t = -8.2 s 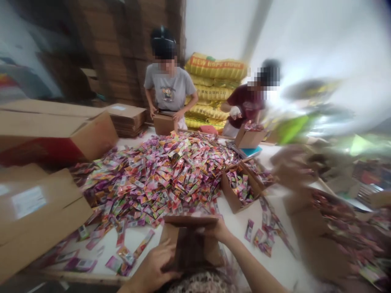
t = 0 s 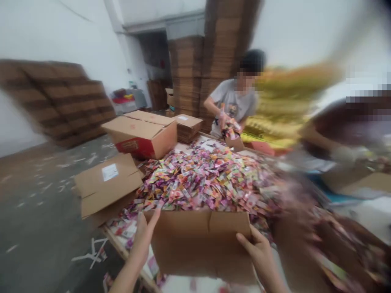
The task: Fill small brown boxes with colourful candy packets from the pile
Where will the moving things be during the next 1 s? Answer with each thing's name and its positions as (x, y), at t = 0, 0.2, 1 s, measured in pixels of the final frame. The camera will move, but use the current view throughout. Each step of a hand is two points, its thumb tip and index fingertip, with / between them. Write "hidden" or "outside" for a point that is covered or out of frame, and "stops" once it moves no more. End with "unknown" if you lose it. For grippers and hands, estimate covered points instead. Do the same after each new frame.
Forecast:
small brown cardboard box: (200, 243) (233, 266) outside
right hand: (237, 231)/(235, 220) (278, 259)/(280, 252) outside/(287, 277)

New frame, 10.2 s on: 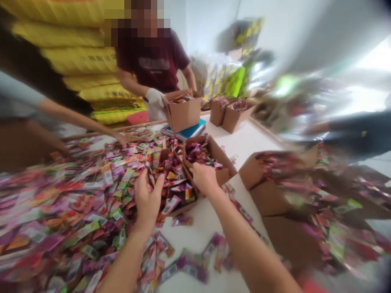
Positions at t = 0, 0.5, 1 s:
small brown cardboard box: (173, 183) (151, 188) (167, 185)
left hand: (162, 176)/(154, 168) (162, 197)/(162, 190) (143, 209)/(141, 199)

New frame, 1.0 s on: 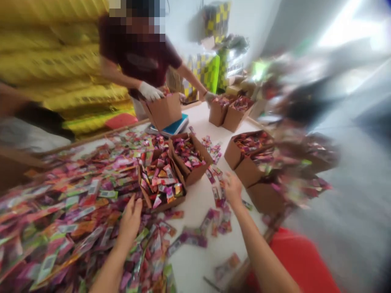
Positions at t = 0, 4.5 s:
right hand: (224, 181)/(225, 176) outside

